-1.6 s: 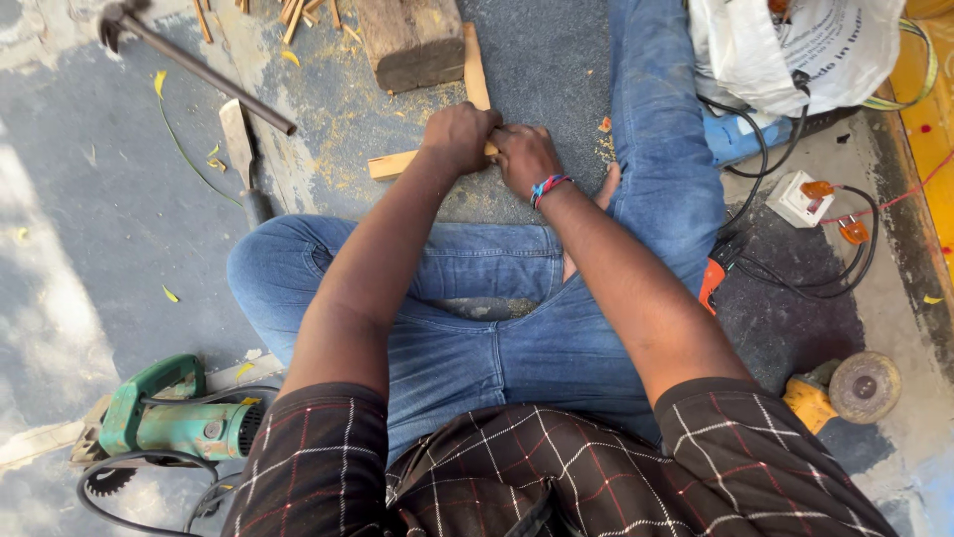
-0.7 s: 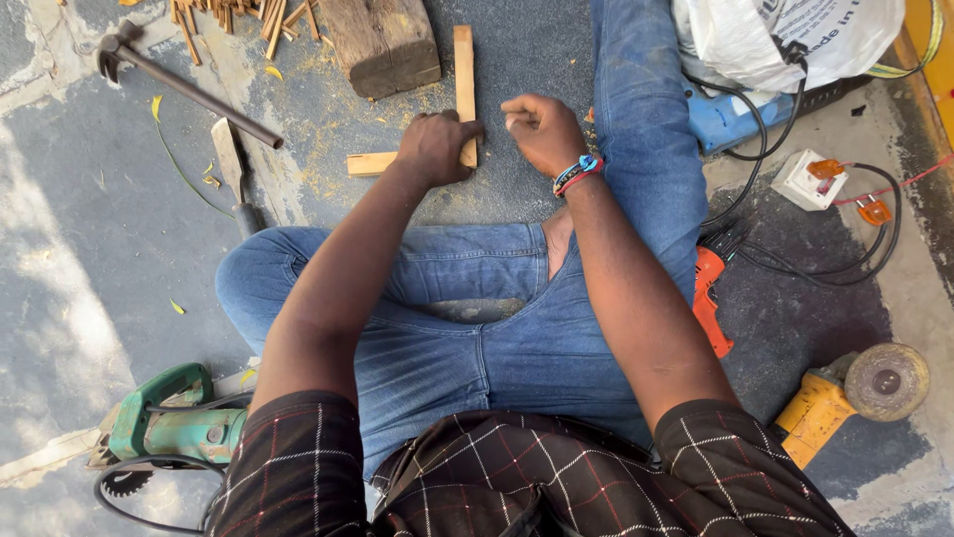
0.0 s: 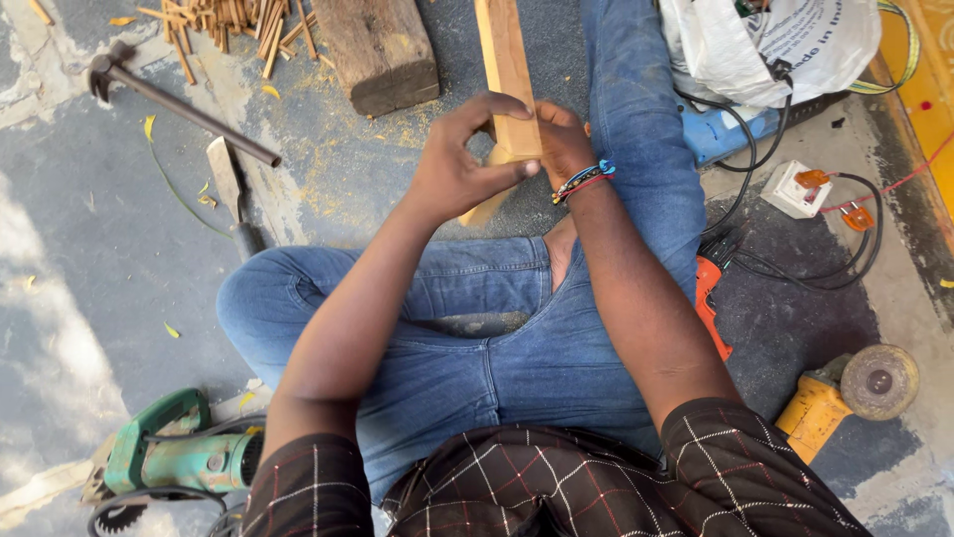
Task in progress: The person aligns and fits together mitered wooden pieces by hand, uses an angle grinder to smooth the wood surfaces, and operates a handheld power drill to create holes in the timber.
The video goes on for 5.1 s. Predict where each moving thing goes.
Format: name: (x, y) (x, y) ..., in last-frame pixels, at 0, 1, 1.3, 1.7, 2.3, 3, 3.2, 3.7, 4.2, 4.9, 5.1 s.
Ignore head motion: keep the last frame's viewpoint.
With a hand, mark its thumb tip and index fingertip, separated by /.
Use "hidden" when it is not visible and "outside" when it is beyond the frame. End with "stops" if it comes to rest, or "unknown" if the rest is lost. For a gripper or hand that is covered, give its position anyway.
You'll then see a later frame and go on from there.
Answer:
mitered wooden piece: (505, 67) (517, 112) (497, 98) (476, 58) (431, 56) (421, 51) (387, 59) (392, 73) (440, 116) (425, 133) (426, 133)
mitered wooden piece: (489, 194) (421, 274) (459, 248) (439, 217) (444, 176) (498, 116) (525, 109) (508, 108) (490, 121) (477, 134) (478, 134)
left hand: (533, 173)/(522, 119) (367, 223)/(435, 147) (443, 223)/(463, 145) (392, 154)/(430, 98) (455, 128)/(436, 81) (438, 102)/(408, 42) (405, 83)/(384, 56) (397, 81)/(374, 70) (463, 113)/(432, 67) (447, 109)/(428, 67) (446, 108)/(427, 67)
right hand: (522, 117)/(514, 113) (492, 134)/(492, 125) (496, 122)/(499, 119) (514, 90)/(523, 77) (495, 91)/(507, 57) (477, 151)/(477, 116) (494, 123)/(503, 100) (504, 92)/(499, 90) (487, 106)/(482, 92) (459, 128)/(468, 96) (459, 133)/(467, 99)

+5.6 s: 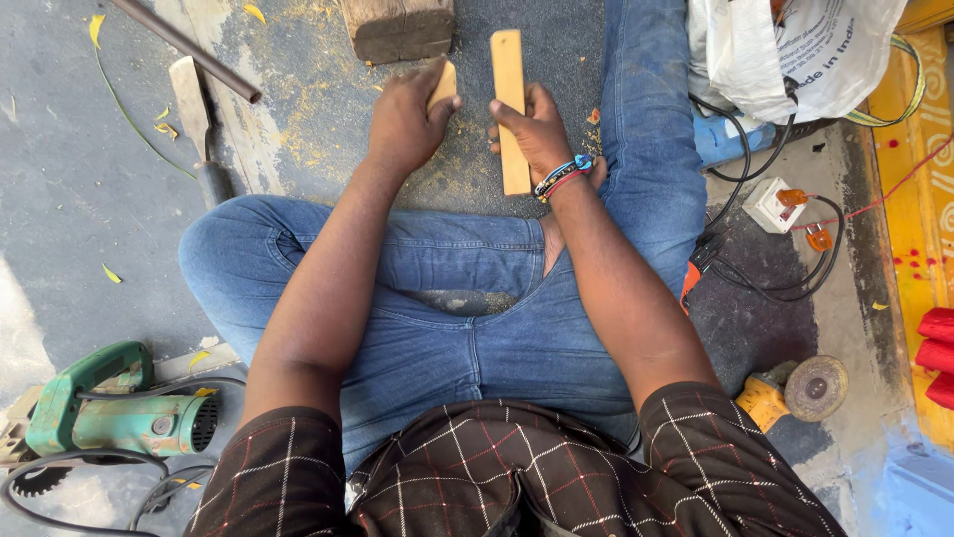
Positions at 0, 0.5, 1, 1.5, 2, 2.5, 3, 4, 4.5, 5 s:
mitered wooden piece: (440, 92) (415, 129) (430, 128) (413, 134) (404, 130) (457, 61) (486, 99) (488, 105) (488, 113) (497, 106)
mitered wooden piece: (511, 112) (519, 130) (530, 126) (474, 128) (486, 158) (435, 178) (461, 160) (410, 148) (411, 155) (408, 142)
left hand: (453, 99)/(433, 55) (457, 104)/(441, 84) (475, 109)/(466, 71) (448, 133)/(443, 89) (447, 121)/(463, 80) (442, 98)/(467, 63) (465, 137)/(494, 122) (446, 168)/(461, 143) (440, 166)/(461, 158) (454, 172)/(462, 149)
right hand: (489, 105)/(503, 96) (514, 105)/(501, 104) (502, 123)/(517, 91) (473, 141)/(470, 101) (471, 139)/(482, 99) (450, 146)/(477, 135) (503, 113)/(494, 131) (496, 131)/(498, 135) (485, 156)/(487, 147) (481, 156)/(488, 141)

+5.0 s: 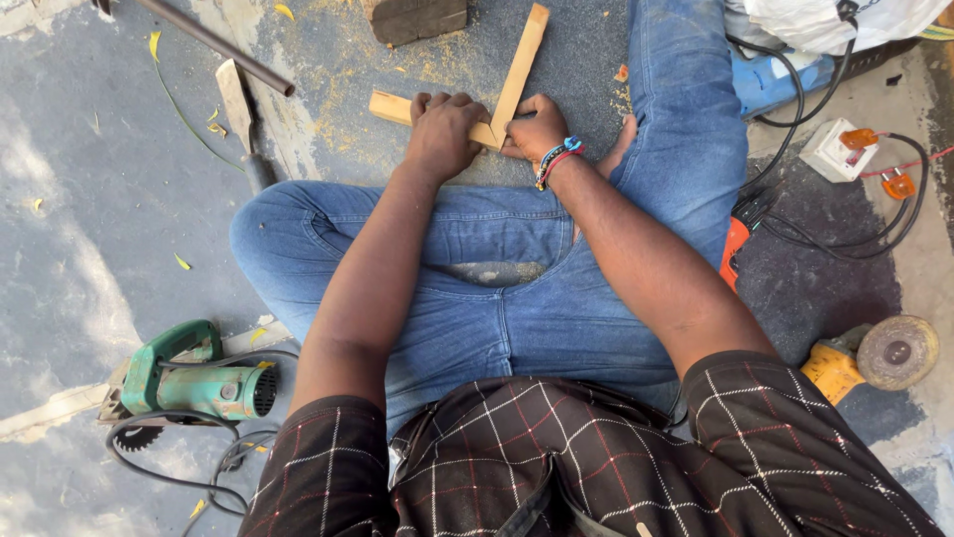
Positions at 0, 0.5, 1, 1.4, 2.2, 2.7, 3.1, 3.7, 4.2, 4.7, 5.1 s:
mitered wooden piece: (519, 73) (512, 77) (535, 83) stops
orange plug: (897, 185) (897, 185) (897, 185) hidden hidden hidden hidden (872, 216) (884, 177) (855, 172) hidden
white socket box: (839, 151) (839, 151) (839, 151) hidden hidden (789, 170) (805, 178) (817, 182) stops
left hand: (477, 147)/(484, 121) (479, 150)/(477, 122) (488, 166)/(499, 107) (504, 200)/(504, 102) (527, 175)/(517, 123) (502, 173)/(514, 155) (634, 189)/(665, 184) (702, 200)/(724, 196) stops
right hand: (508, 128)/(515, 112) (501, 130)/(508, 113) (529, 92)/(539, 92) (776, 135)/(777, 133) (656, 126)/(654, 116) (810, 161)/(805, 155) (825, 181)/(809, 165) (853, 227)/(860, 217) (859, 188)/(858, 165) (846, 189)/(832, 170) (834, 185)/(827, 180)

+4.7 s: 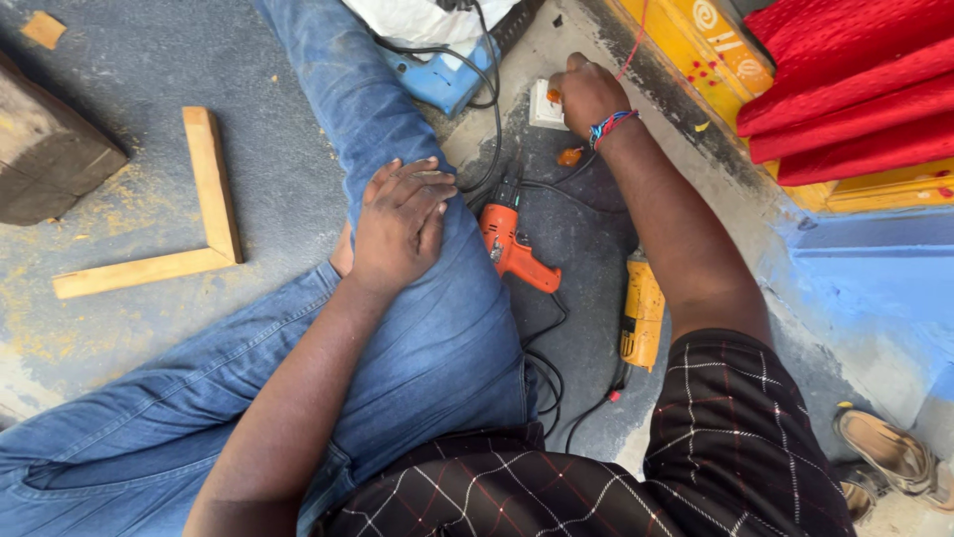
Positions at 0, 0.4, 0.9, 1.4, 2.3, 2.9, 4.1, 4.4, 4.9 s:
orange power drill: (505, 240) (505, 240) (505, 240) (505, 240) (524, 200) (687, 203) (302, 200) (288, 206) (287, 194)
orange plug: (555, 95) hidden hidden hidden (574, 57) stops
white socket box: (547, 104) (547, 113) hidden hidden (556, 66) stops
left hand: (439, 206)/(453, 193) (439, 209)/(453, 196) (439, 212)/(449, 199) (441, 216)/(443, 195) (374, 244)/(374, 244) (367, 227)/(379, 225) (97, 202)/(106, 200) (82, 209)/(92, 207) (115, 199)/(124, 196)
right hand: (573, 100)/(553, 91) (564, 101)/(557, 99) (537, 119)/(537, 118) (547, 109)/(549, 112) (540, 256)/(538, 210) (658, 228)/(678, 196) (312, 230)/(288, 220) (292, 245)/(272, 217) (299, 237)/(271, 206)

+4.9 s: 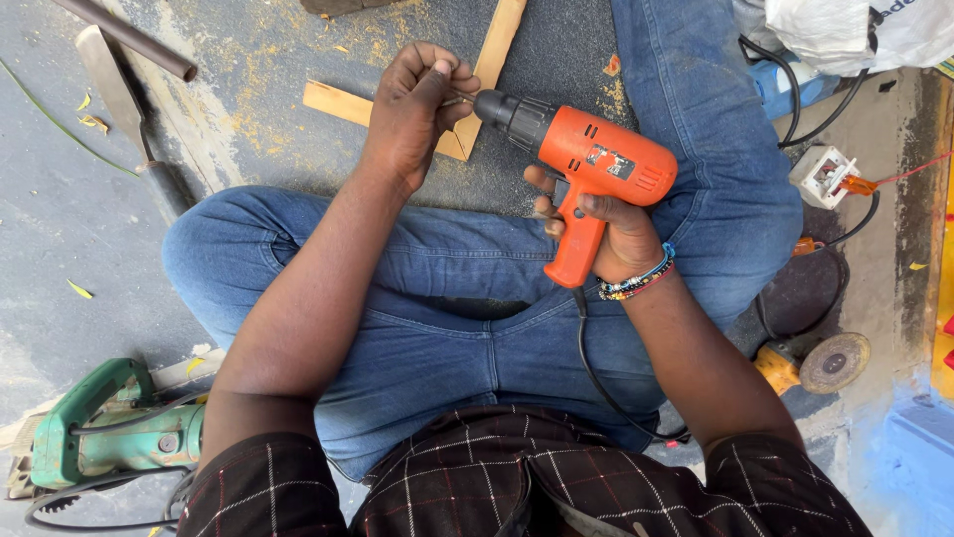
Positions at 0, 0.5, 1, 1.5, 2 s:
left hand: (443, 62)/(450, 64) (441, 68)/(450, 69) (448, 72)/(457, 73) (462, 77)/(464, 84) outside/(539, 8)
right hand: (587, 201)/(558, 152) (596, 197)/(563, 155) (609, 193)/(570, 157) (618, 173)/(576, 169) (642, 162)/(556, 196)

